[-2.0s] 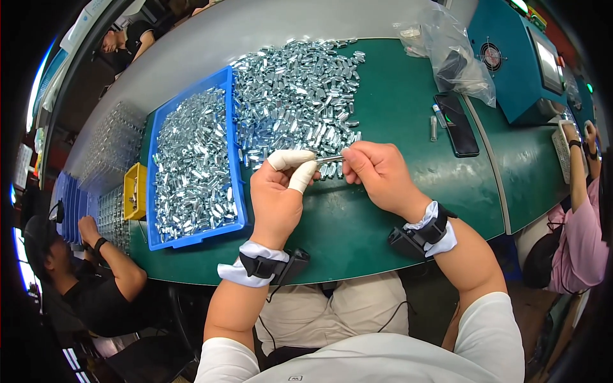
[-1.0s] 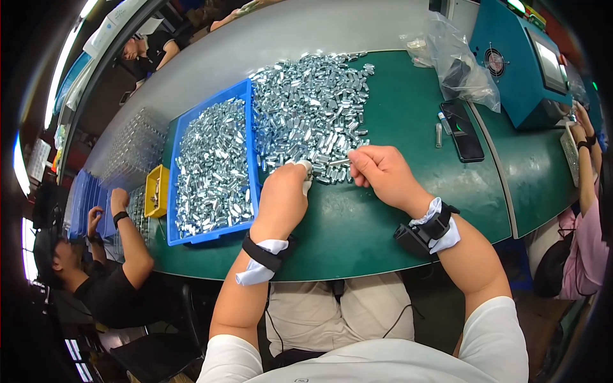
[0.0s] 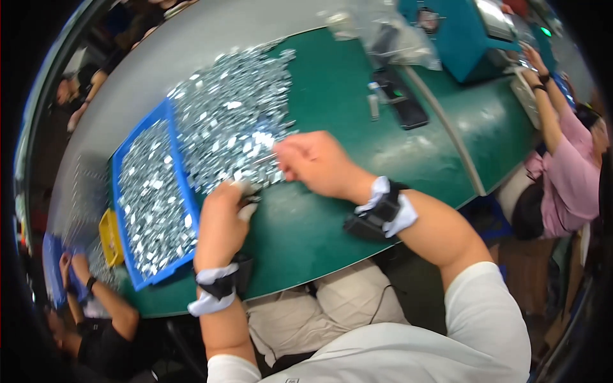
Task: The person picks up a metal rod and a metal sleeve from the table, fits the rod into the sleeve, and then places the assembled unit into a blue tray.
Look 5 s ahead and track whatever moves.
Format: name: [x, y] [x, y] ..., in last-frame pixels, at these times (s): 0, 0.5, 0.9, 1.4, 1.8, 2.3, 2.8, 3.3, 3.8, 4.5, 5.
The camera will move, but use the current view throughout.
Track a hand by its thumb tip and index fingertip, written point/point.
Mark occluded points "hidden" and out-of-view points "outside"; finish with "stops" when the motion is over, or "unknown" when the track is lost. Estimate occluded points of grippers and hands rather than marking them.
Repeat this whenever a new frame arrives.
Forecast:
thin metal rod: [267, 158] [266, 162] [266, 164] [268, 171] [269, 175] [269, 162] [264, 169] [265, 167] [270, 159] [276, 170] [267, 161]
small silver metal sleeve: [253, 194] [247, 174] [246, 177] [251, 181] [263, 179] [187, 192] hidden hidden hidden hidden hidden
small silver metal sleeve: hidden hidden hidden hidden hidden hidden hidden hidden [244, 160] [269, 174] hidden
left hand: [249, 208]/[250, 193] [242, 186]/[241, 174] [247, 186]/[245, 174] [249, 186]/[249, 176] [258, 186]/[259, 176] [195, 198]/[192, 190] [218, 217]/[223, 206] [209, 217]/[213, 208] [244, 174]/[241, 163] [265, 182]/[261, 173] [167, 197]/[162, 190]
right hand: [273, 150]/[282, 171] [275, 152]/[284, 174] [274, 156]/[286, 176] [274, 160]/[286, 179] [272, 168]/[283, 184] [276, 152]/[287, 176] [272, 155]/[284, 178] [273, 156]/[284, 178] [277, 151]/[285, 175] [277, 164]/[287, 183] [278, 149]/[284, 173]

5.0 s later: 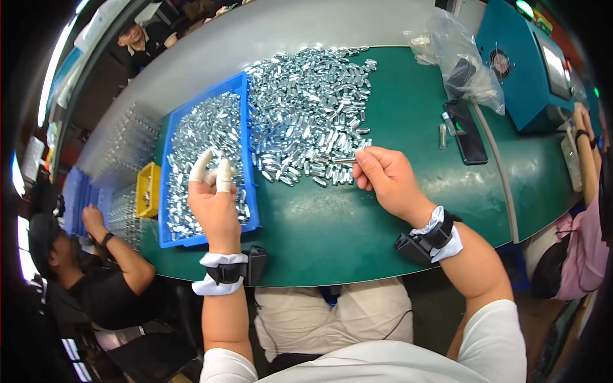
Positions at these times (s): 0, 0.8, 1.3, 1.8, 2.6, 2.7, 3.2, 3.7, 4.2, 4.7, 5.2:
thin metal rod: [346, 160] [347, 161] [347, 165] [348, 169] [354, 159] [347, 161] [342, 168] [341, 167] [340, 166] [343, 175] [342, 162]
small silver metal sleeve: hidden [332, 161] [327, 168] [328, 173] [260, 150] hidden hidden hidden hidden hidden hidden
small silver metal sleeve: hidden hidden hidden hidden hidden hidden hidden [308, 151] [324, 169] [334, 179] hidden
left hand: [234, 166]/[230, 158] [329, 166]/[330, 154] [322, 175]/[327, 161] [328, 179]/[329, 166] [277, 162]/[272, 153] [249, 153]/[240, 144] [296, 164]/[299, 151] [305, 160]/[309, 148] [324, 175]/[331, 160] [334, 183]/[338, 170] [251, 156]/[243, 145]

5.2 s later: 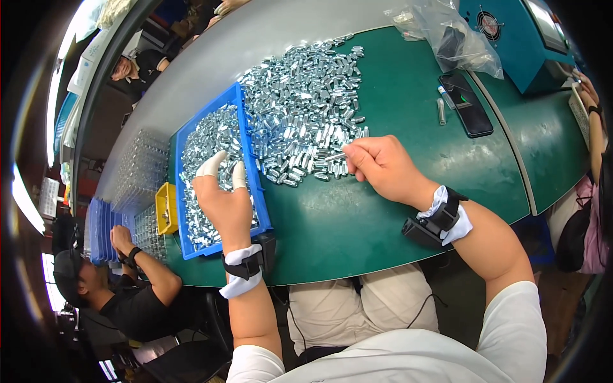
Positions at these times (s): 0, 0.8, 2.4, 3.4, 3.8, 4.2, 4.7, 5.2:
small silver metal sleeve: hidden hidden hidden [321, 166] [321, 166] [333, 169] hidden hidden
left hand: [250, 163]/[240, 154] [311, 162]/[311, 152] [290, 149]/[286, 135] [323, 169]/[319, 157] [323, 170]/[319, 161] [332, 173]/[331, 168] [230, 168]/[225, 162] [318, 165]/[316, 145]
right hand: [347, 149]/[355, 172] [347, 149]/[354, 171] [348, 146]/[354, 169] [349, 151]/[357, 172] [347, 154]/[356, 175] [345, 161]/[353, 180] [351, 143]/[354, 167] [352, 145]/[355, 169]

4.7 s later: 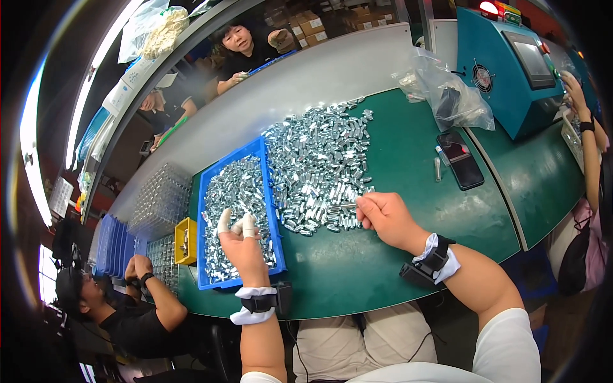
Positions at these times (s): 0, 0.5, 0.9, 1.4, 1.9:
thin metal rod: [349, 206] [349, 206] [361, 210] [380, 183] [388, 172]
left hand: [255, 214]/[251, 208] [330, 217]/[330, 199] [325, 228]/[327, 217] [325, 217]/[322, 202] [262, 64]/[256, 59]
right hand: [360, 199]/[362, 219] [360, 201]/[362, 221] [371, 205]/[372, 223] [390, 179]/[386, 201] [399, 170]/[390, 192]

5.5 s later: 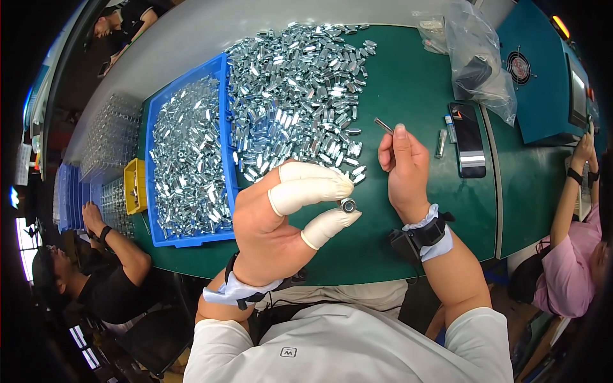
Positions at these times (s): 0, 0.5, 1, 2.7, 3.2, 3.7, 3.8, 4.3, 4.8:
thin metal rod: [384, 126] hidden hidden [398, 132] [371, 119] [373, 123] [363, 135] [329, 171] [333, 182]
small silver metal sleeve: [349, 205] [346, 203] [344, 200] [476, 199] hidden hidden hidden hidden hidden
small silver metal sleeve: hidden hidden hidden hidden [357, 178] [332, 168] [290, 159] [310, 172] [325, 184]
left hand: [346, 213]/[343, 189] [348, 213]/[340, 189] [349, 210]/[341, 187] [473, 215]/[485, 183] [355, 190]/[354, 176] [331, 182]/[334, 167] [297, 171]/[297, 158] [307, 179]/[304, 166] [321, 187]/[321, 177]

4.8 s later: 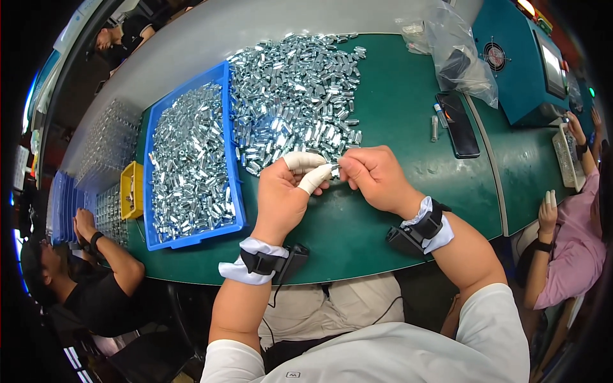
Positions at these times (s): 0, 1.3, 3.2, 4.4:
thin metal rod: [337, 167] [342, 145] [339, 148] [329, 167]
left hand: [326, 172]/[325, 163] [317, 172]/[313, 158] [308, 177]/[305, 167] [311, 167]/[315, 164]
right hand: [343, 159]/[348, 177] [355, 142]/[354, 164] [351, 146]/[352, 167] [343, 160]/[345, 179]

